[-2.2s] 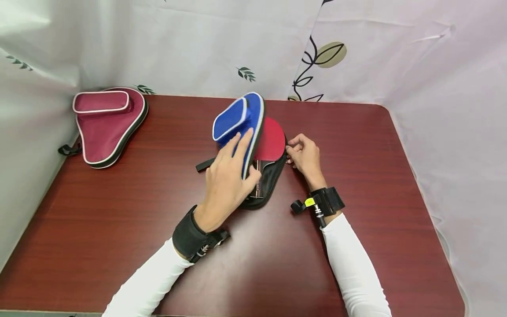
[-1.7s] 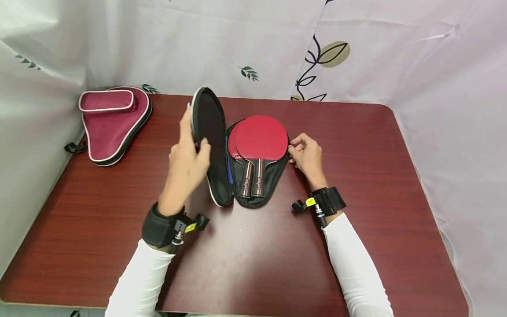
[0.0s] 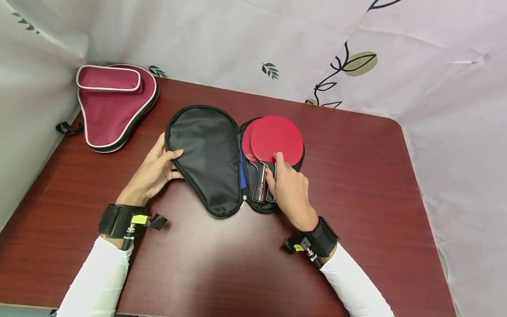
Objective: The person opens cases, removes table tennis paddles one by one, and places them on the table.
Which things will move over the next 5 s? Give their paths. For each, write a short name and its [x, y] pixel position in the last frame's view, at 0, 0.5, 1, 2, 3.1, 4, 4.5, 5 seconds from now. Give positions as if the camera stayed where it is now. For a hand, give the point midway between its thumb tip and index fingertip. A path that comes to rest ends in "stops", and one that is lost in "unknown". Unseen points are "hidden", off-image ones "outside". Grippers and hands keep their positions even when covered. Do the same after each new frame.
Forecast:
red table tennis paddle: [276, 145] [281, 147] [297, 146] [332, 145] [355, 147] [373, 146] [380, 144] [385, 142]
right hand: [272, 164] [280, 168] [298, 166] [333, 164] [357, 163] [374, 161] [382, 158] [388, 154]

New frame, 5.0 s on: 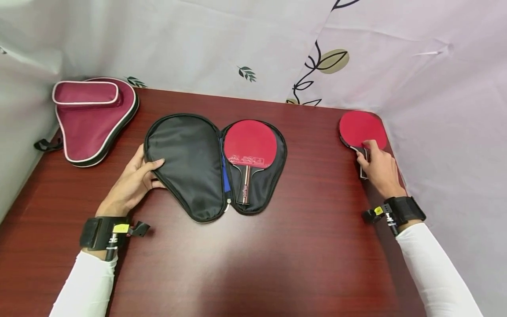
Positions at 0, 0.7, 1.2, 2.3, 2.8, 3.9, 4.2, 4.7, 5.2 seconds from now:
right hand: [367, 147] [374, 142] [373, 145] [373, 139] [355, 140] [295, 142] [274, 145] [249, 154] [244, 168]

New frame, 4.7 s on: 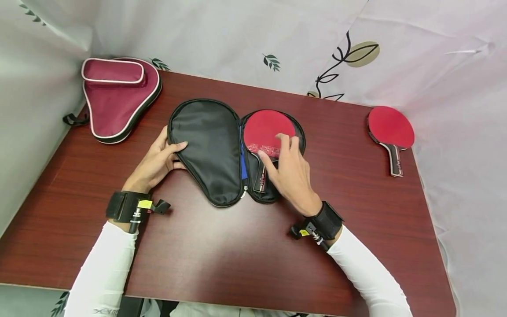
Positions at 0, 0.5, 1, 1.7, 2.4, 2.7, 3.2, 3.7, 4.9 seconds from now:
red table tennis paddle with white print: [269, 140] [269, 139] [271, 139] [277, 132] [312, 116] [325, 113] [342, 112] [348, 116] [351, 121]
right hand: [270, 144] [263, 158] [270, 158] [282, 152] [315, 136] [327, 132] [344, 130] [351, 133] [351, 136]

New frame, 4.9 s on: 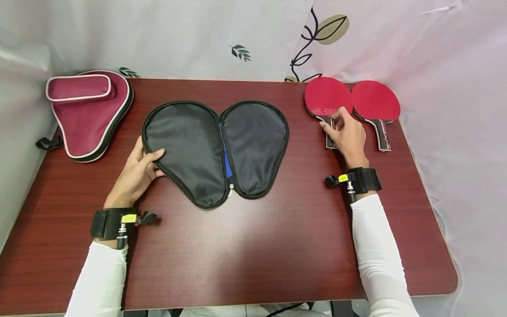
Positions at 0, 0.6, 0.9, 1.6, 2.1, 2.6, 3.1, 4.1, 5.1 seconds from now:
blue paddle case: [219, 151] [219, 152] [219, 152] [219, 151] [220, 151] [223, 153] [224, 152] [256, 148] [241, 142]
left hand: [158, 140] [158, 140] [158, 140] [157, 139] [156, 138] [147, 133] [163, 134] [273, 113] [264, 171]
right hand: [331, 119] [336, 106] [332, 106] [311, 96] [305, 102] [293, 115] [291, 120] [293, 120] [287, 129]

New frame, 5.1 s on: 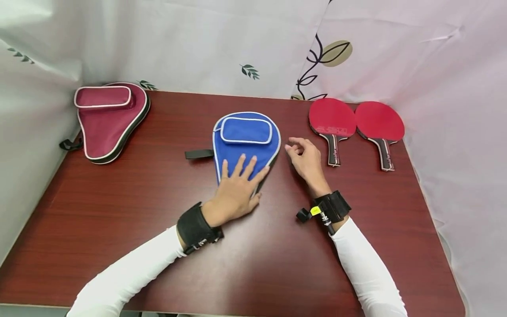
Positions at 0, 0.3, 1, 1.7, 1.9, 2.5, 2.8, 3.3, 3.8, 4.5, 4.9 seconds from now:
blue paddle case: [246, 152] [211, 135] [193, 126] [175, 118] [171, 119] [166, 120] stops
maroon paddle case: [110, 120] [110, 120] [110, 120] [110, 120] [110, 120] [110, 120] [110, 120] [110, 120] [109, 119] [104, 164] [123, 202]
left hand: [266, 181] [231, 159] unknown
right hand: [290, 142] [290, 143] [290, 142] [281, 144] [271, 148] [202, 184] [184, 193] [193, 189] [195, 188] [189, 192] [156, 232]

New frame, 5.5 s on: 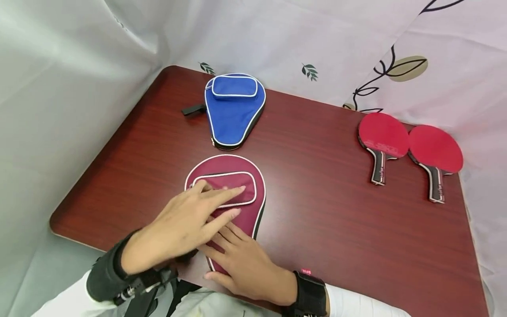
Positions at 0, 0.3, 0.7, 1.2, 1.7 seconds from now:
blue paddle case: [234, 107] [234, 107] [233, 106] [196, 97] [181, 91]
maroon paddle case: [227, 208] [240, 210] [260, 209] [264, 207] [274, 204]
left hand: [242, 199] [251, 130] [244, 124] [204, 115] [186, 106]
right hand: [199, 263] [209, 261] [226, 252] [231, 248] [241, 244]

